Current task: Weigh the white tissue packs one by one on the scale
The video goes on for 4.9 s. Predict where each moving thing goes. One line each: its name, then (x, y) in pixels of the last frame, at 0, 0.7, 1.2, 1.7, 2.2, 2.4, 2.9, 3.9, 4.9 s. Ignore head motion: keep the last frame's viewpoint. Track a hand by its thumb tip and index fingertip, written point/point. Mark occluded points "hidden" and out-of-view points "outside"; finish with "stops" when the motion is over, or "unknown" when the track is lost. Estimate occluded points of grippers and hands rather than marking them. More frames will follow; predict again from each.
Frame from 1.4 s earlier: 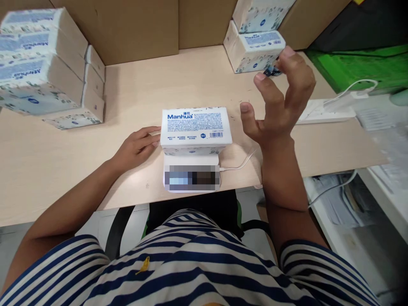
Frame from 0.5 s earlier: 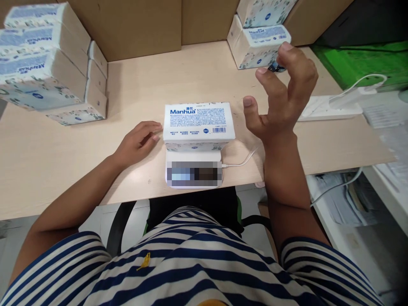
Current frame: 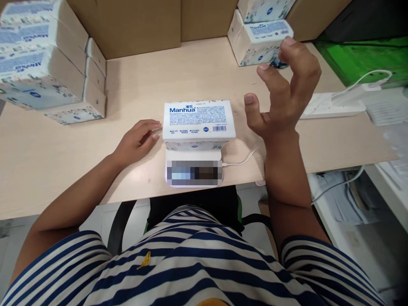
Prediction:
white Manhua tissue pack: (198, 124) (188, 125) outside (260, 6) (275, 11) stops
white Manhua tissue pack: (35, 78) (35, 78) (35, 78) (35, 78) (35, 78) (35, 78) (54, 97) (117, 118) (193, 123)
left hand: (158, 136)/(163, 126) (150, 128)/(151, 120) (146, 126)/(148, 121) (144, 124)/(137, 105) (150, 129)/(137, 105) (148, 129)/(145, 110) (140, 130)/(135, 109) unknown
right hand: (247, 99)/(245, 68) (181, 146)/(153, 105) (274, 19)/outside (256, 29)/(252, 4) (192, 35)/(199, 23) (92, 55)/(94, 41) (42, 113)/(49, 81) (136, 145)/(69, 69) (218, 98)/(231, 33)

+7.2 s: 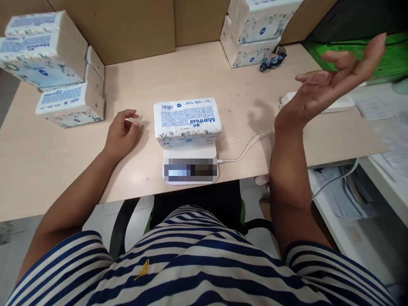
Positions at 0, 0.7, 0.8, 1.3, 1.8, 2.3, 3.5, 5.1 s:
white Manhua tissue pack: (187, 122) (187, 122) (187, 122) (187, 122) (179, 124) (240, 76) (259, 64) (259, 64)
white Manhua tissue pack: (70, 105) (70, 105) (70, 105) (70, 105) (70, 105) (70, 105) (78, 118) (193, 134)
left hand: (137, 124)/(135, 113) (137, 120)/(136, 112) (136, 120)/(136, 112) (141, 124)/(141, 112) (139, 124)/(138, 114) (138, 123)/(138, 115) (37, 112)/(52, 120) (142, 154)/(152, 110)

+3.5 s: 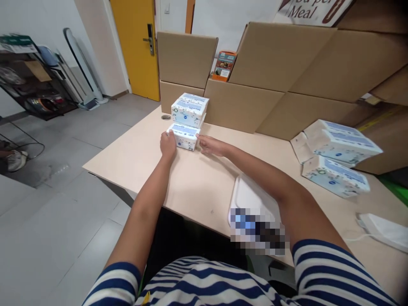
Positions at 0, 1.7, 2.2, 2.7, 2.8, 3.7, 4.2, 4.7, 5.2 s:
white Manhua tissue pack: (184, 137) (283, 194) (282, 195) (295, 196) (298, 197) (298, 197) (292, 188) outside outside
left hand: (173, 126)/(170, 131) (243, 185)/(252, 160) unknown
right hand: (192, 134)/(193, 134) (364, 223)/(325, 191) (295, 214)/(310, 190) (305, 220)/(330, 197) (323, 229)/(350, 203) (324, 229)/(344, 199) (294, 204)/(313, 167) (376, 172)/(394, 158) (384, 172)/outside

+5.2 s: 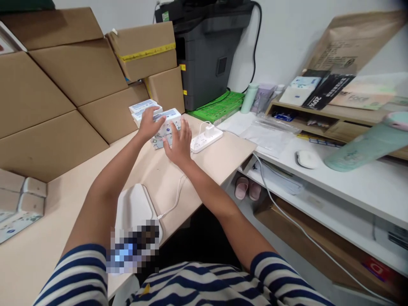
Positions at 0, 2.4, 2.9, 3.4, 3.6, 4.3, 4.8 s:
white Manhua tissue pack: (167, 122) (155, 127) (156, 127) (156, 136) stops
white Manhua tissue pack: (8, 202) (8, 202) (8, 202) (8, 202) (8, 202) outside outside
left hand: (167, 117)/(161, 110) (140, 131)/(156, 134) (145, 133)/(154, 133) (126, 148)/(124, 142) (98, 169)/(81, 157) outside outside
right hand: (165, 138)/(169, 123) (163, 134)/(167, 135) (165, 126)/(169, 125) (175, 133)/(188, 118) (175, 140)/(187, 120) (186, 155)/(188, 139) (184, 154)/(186, 140)

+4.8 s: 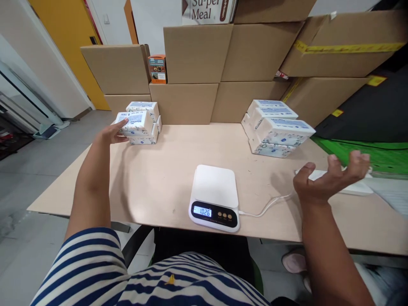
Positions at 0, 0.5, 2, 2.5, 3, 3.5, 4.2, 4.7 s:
white Manhua tissue pack: (133, 124) (131, 136) (226, 173) (226, 172) (226, 172) (226, 172) (226, 172) (221, 174)
left hand: (130, 118)/(126, 127) (126, 130)/(125, 131) (194, 163)/(212, 156) (188, 163)/(200, 154) (190, 163)/(203, 155) (191, 162)/(207, 157) (186, 163)/(196, 153) (193, 172)/(204, 154)
right hand: (298, 168)/(316, 156) (274, 165)/(291, 154) (255, 173)/(241, 152) (272, 171)/(257, 150) (269, 173)/(258, 151) (266, 169)/(253, 151) (263, 172)/(260, 152) (225, 193)/(230, 162)

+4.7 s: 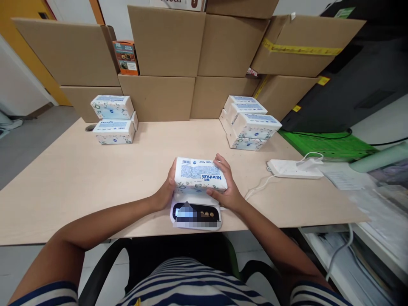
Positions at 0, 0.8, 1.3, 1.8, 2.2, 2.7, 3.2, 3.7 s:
white Manhua tissue pack: (200, 176) (210, 127) (212, 114) (217, 121) stops
white Manhua tissue pack: (114, 132) (114, 132) (114, 132) (114, 132) (118, 136) (123, 150) (140, 153) (206, 174)
right hand: (205, 194)/(210, 162) (219, 171)/(235, 141) (240, 162)/(243, 144) (235, 166)/(242, 148) (230, 167)/(239, 149) (226, 168)/(233, 152) (228, 164)/(232, 150) (231, 168)/(227, 149)

